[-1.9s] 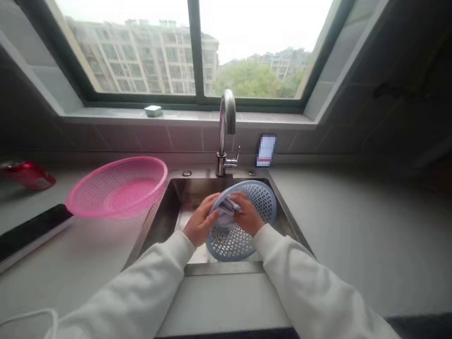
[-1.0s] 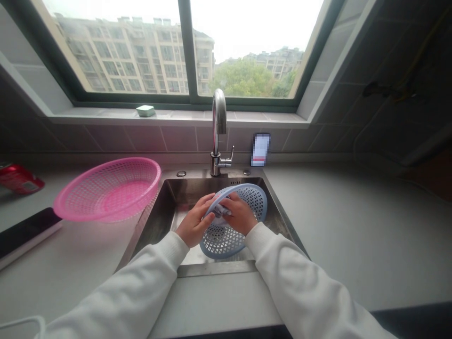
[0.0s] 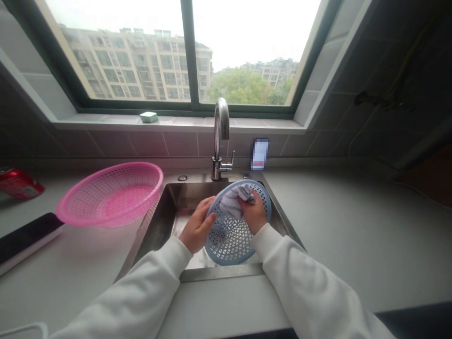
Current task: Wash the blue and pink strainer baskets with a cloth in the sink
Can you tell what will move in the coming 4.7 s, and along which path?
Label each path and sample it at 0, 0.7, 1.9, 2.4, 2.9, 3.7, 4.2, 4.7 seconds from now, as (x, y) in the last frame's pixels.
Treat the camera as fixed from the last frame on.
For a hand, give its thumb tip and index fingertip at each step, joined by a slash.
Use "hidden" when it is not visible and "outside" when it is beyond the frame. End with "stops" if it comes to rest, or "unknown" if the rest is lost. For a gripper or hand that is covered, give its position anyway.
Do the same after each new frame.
pale lavender cloth: (235, 201) (228, 213) (233, 207) (232, 208) (229, 212) (234, 208) (231, 208) (227, 216)
right hand: (237, 195)/(239, 190) (225, 211)/(226, 203) (233, 202)/(234, 197) (230, 204)/(231, 199) (226, 208)/(226, 201) (234, 200)/(236, 195) (229, 204)/(231, 199) (223, 212)/(224, 203)

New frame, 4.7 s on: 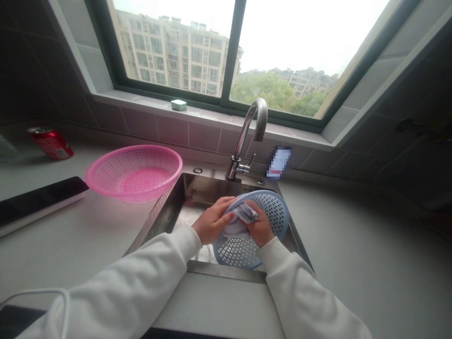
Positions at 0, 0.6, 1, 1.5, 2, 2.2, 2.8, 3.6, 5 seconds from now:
left hand: (234, 213)/(241, 200) (235, 216)/(241, 199) (232, 212)/(240, 198) (233, 220)/(238, 194) (239, 223)/(242, 200) (239, 224)/(242, 199) (236, 225)/(243, 202) (230, 226)/(243, 204) (230, 232)/(245, 206)

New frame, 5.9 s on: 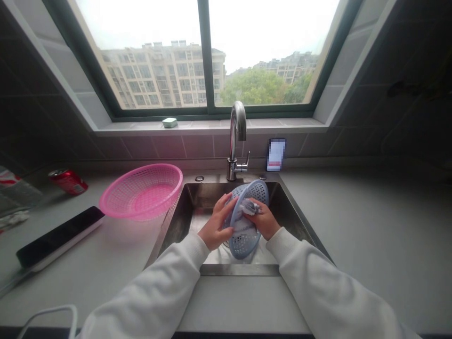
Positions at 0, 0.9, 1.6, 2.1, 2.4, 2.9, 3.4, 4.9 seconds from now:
blue strainer basket: (246, 219) (252, 227) (254, 227) (246, 218) (252, 227) (250, 223) (255, 224) (248, 216)
pale lavender cloth: (245, 215) (245, 213) (247, 212) (253, 208) (242, 218) (246, 205) (236, 229) (234, 210)
left hand: (238, 230)/(239, 199) (233, 216)/(238, 203) (235, 217)/(239, 201) (236, 222)/(233, 194) (234, 218)/(238, 199) (235, 220)/(231, 191) (230, 211)/(234, 196) (226, 201)/(223, 196)
right hand: (240, 211)/(240, 204) (244, 206)/(245, 201) (247, 205)/(248, 201) (252, 199)/(254, 194) (241, 210)/(242, 205) (247, 202)/(247, 197) (233, 226)/(231, 219) (234, 215)/(233, 203)

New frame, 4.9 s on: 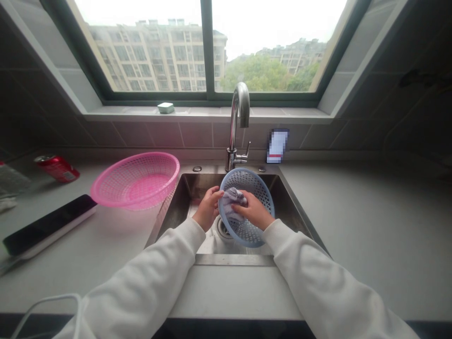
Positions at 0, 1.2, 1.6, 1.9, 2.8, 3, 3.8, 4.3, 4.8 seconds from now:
blue strainer basket: (246, 207) (235, 198) (233, 193) (233, 196) (226, 206) (227, 210) (224, 197) (229, 199) (236, 209)
pale lavender cloth: (233, 202) (244, 195) (247, 192) (248, 193) (237, 200) (235, 209) (245, 209) (263, 187) (263, 185)
left hand: (225, 192)/(222, 187) (233, 200)/(223, 182) (236, 205)/(224, 182) (237, 205)/(224, 182) (226, 191)/(216, 184) (224, 190)/(214, 186) (201, 180)/(206, 185) (202, 182)/(210, 180) (220, 195)/(219, 186)
right hand: (232, 206)/(232, 194) (242, 193)/(245, 185) (245, 190)/(247, 182) (244, 193)/(251, 183) (237, 210)/(243, 195) (235, 219)/(235, 204) (252, 215)/(241, 210) (264, 194)/(260, 185) (264, 190)/(263, 179)

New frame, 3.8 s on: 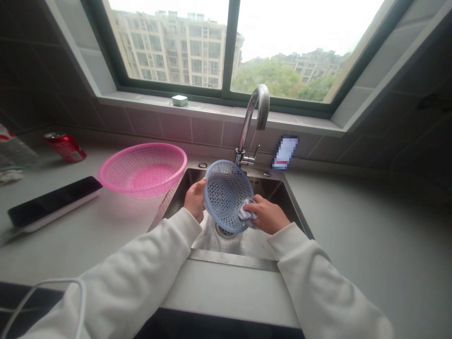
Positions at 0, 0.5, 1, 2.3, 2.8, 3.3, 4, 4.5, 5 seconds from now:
blue strainer basket: (228, 197) (233, 199) (238, 209) (251, 204) (260, 206) (257, 200) (256, 198) (256, 197) (256, 202)
pale lavender cloth: (246, 211) (267, 192) (268, 190) (259, 199) hidden hidden (252, 215) (252, 218) (252, 221)
left hand: (209, 177)/(212, 183) (210, 179)/(216, 178) (226, 194)/(225, 185) (237, 228)/(248, 194) (240, 234)/(256, 208) (239, 229)/(252, 201) (241, 226)/(252, 195) (240, 225)/(252, 195) (240, 226)/(252, 199)
right hand: (253, 218)/(243, 212) (268, 198)/(264, 189) (268, 195)/(268, 184) (252, 198)/(254, 189) unknown

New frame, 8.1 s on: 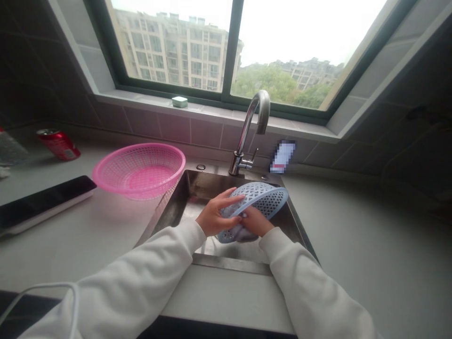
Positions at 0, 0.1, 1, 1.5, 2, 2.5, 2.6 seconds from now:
blue strainer basket: (252, 209) (250, 208) (250, 212) (245, 209) (232, 188) (207, 199) (205, 200)
pale lavender cloth: hidden hidden (235, 217) (233, 214) (261, 216) (250, 238) (248, 238)
left hand: (239, 219)/(244, 197) (238, 217)/(243, 195) (236, 210)/(238, 191) (234, 202)/(233, 185) (201, 194)/(195, 164) (159, 172)/(165, 163) (154, 171)/(161, 165)

